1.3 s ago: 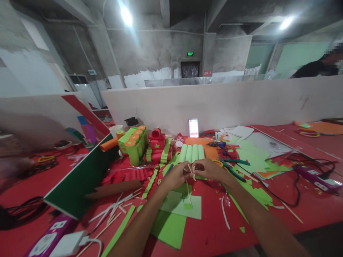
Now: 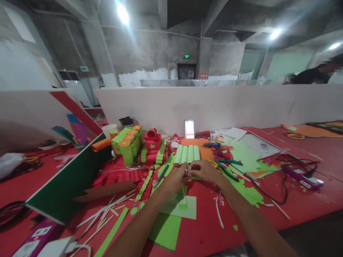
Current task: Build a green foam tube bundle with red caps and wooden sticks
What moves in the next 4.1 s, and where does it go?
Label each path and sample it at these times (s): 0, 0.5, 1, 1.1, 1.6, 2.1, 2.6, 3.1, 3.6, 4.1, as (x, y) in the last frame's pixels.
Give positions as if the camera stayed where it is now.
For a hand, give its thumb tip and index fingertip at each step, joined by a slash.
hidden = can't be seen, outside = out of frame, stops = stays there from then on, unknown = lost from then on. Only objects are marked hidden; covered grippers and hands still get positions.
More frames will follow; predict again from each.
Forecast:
short wooden stick: (189, 173) (189, 172) (192, 177) (192, 177) (195, 185) stops
short wooden stick: (190, 173) (191, 172) (193, 177) (193, 177) (196, 186) stops
short wooden stick: (188, 171) (189, 171) (190, 172) (190, 172) (192, 173) (192, 174) (186, 170) (188, 162) (188, 158) (185, 159)
short wooden stick: (188, 172) (188, 172) (177, 196) (178, 193) (180, 181) (184, 175) (185, 170) (187, 163) (187, 160) (184, 161)
left hand: (190, 178)/(191, 174) (189, 178)/(191, 169) (181, 185)/(178, 188) (180, 185)/(177, 188) (186, 173)/(185, 172) (189, 168)/(186, 168) (189, 164)/(187, 162) (192, 168)/(192, 157) (188, 163)/(189, 156) (187, 163)/(188, 157)
right hand: (190, 173)/(191, 174) (189, 173)/(190, 175) (190, 173)/(192, 173) (190, 174)/(192, 172) (192, 179)/(193, 176) (192, 169)/(192, 169) (187, 166)/(187, 164) (193, 158)/(194, 156) (193, 156)/(194, 153) (192, 159)/(192, 157)

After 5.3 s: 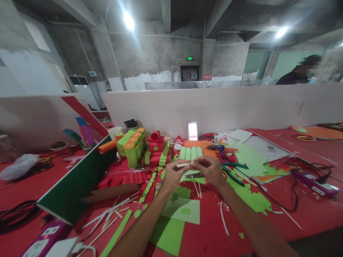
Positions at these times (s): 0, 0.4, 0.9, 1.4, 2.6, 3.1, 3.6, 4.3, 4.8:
short wooden stick: (185, 164) (185, 164) (185, 164) (184, 164) (195, 163) (195, 167) (193, 171) (193, 169) (192, 168)
short wooden stick: (184, 166) (184, 166) (184, 165) (184, 165) (194, 164) (194, 167) (192, 170) (192, 169) (191, 168)
left hand: (191, 167)/(190, 162) (191, 167)/(190, 163) (191, 167)/(190, 163) (190, 167)/(189, 163) (193, 172)/(195, 163) (196, 180)/(193, 156) (197, 189)/(193, 157) (196, 186)/(192, 156) (195, 183)/(192, 157)
right hand: (193, 166)/(193, 163) (193, 166)/(193, 163) (193, 166)/(193, 163) (193, 167)/(193, 163) (198, 160)/(198, 158) (195, 162)/(195, 160) (193, 165)/(191, 162) stops

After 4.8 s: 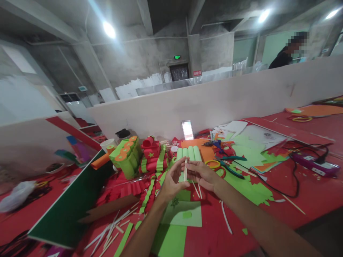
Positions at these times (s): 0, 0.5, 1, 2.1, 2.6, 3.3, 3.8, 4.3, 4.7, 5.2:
blue hot glue gun: (215, 143) (215, 143) (215, 143) (215, 143) (215, 143) (219, 137) (225, 124) (230, 126) (229, 136) (224, 138)
left hand: (190, 186)/(185, 158) (189, 186)/(185, 158) (185, 181)/(182, 157) (186, 184)/(185, 159) (185, 183)/(183, 159) stops
right hand: (187, 167)/(184, 166) (187, 166)/(184, 165) (199, 150)/(196, 153) (220, 151)/(220, 151) (217, 148)/(221, 143) (220, 141)/(223, 138) (225, 132)/(225, 131) (228, 133)/(229, 133) (231, 141)/(234, 140) (200, 151)/(197, 144)

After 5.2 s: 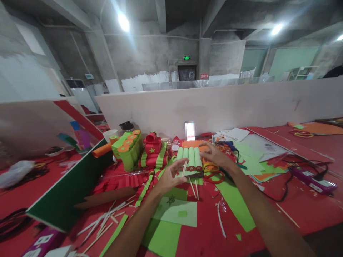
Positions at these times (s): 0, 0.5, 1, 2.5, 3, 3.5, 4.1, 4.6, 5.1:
short wooden stick: (193, 190) (193, 190) (193, 190) hidden (195, 197) (196, 200) stops
short wooden stick: (197, 191) (197, 191) (197, 191) hidden (195, 194) (196, 198) stops
short wooden stick: (184, 169) (184, 174) (186, 178) (194, 181) (192, 183) (189, 185) (190, 187) hidden hidden
short wooden stick: (183, 169) (183, 175) (185, 178) hidden hidden hidden hidden hidden hidden
left hand: (186, 181)/(187, 160) (186, 181)/(189, 165) (186, 183)/(194, 171) unknown
right hand: (202, 153)/(199, 146) (189, 175)/(182, 171) (189, 177)/(185, 177) (200, 184)/(195, 182) (197, 186)/(194, 187) (195, 189)/(191, 185) (194, 188)/(191, 186) stops

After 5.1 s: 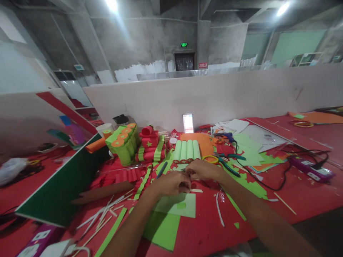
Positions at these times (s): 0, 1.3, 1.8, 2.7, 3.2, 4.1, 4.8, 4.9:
short wooden stick: hidden hidden hidden (190, 164) (191, 142) (188, 142) stops
short wooden stick: hidden hidden hidden (194, 179) (194, 168) (194, 153) (193, 150) (193, 150)
left hand: (188, 193)/(191, 193) (186, 196)/(188, 196) (187, 193)/(187, 195) (189, 182)/(191, 184) (184, 171)/(190, 170) (185, 151)/(189, 151) (186, 147)/(188, 149) (185, 148)/(188, 149)
right hand: (193, 178)/(189, 179) (195, 180)/(190, 180) (196, 181)/(192, 182) (196, 162)/(192, 164) (193, 140)/(192, 142) stops

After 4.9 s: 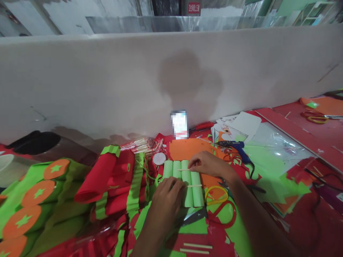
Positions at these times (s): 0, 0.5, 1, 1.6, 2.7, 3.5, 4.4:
long wooden stick: hidden hidden hidden hidden (287, 225) (212, 183) (173, 184)
left hand: (182, 191)/(186, 189) (181, 190)/(187, 187) (167, 212)/(172, 205) outside outside/(158, 255) (194, 232)/(192, 217) (164, 185)/(165, 192)
right hand: (192, 170)/(189, 170) (192, 168)/(189, 168) (216, 170)/(212, 171) (261, 192)/(257, 192) (263, 210)/(256, 203) (218, 208)/(216, 194) (195, 160)/(192, 159)

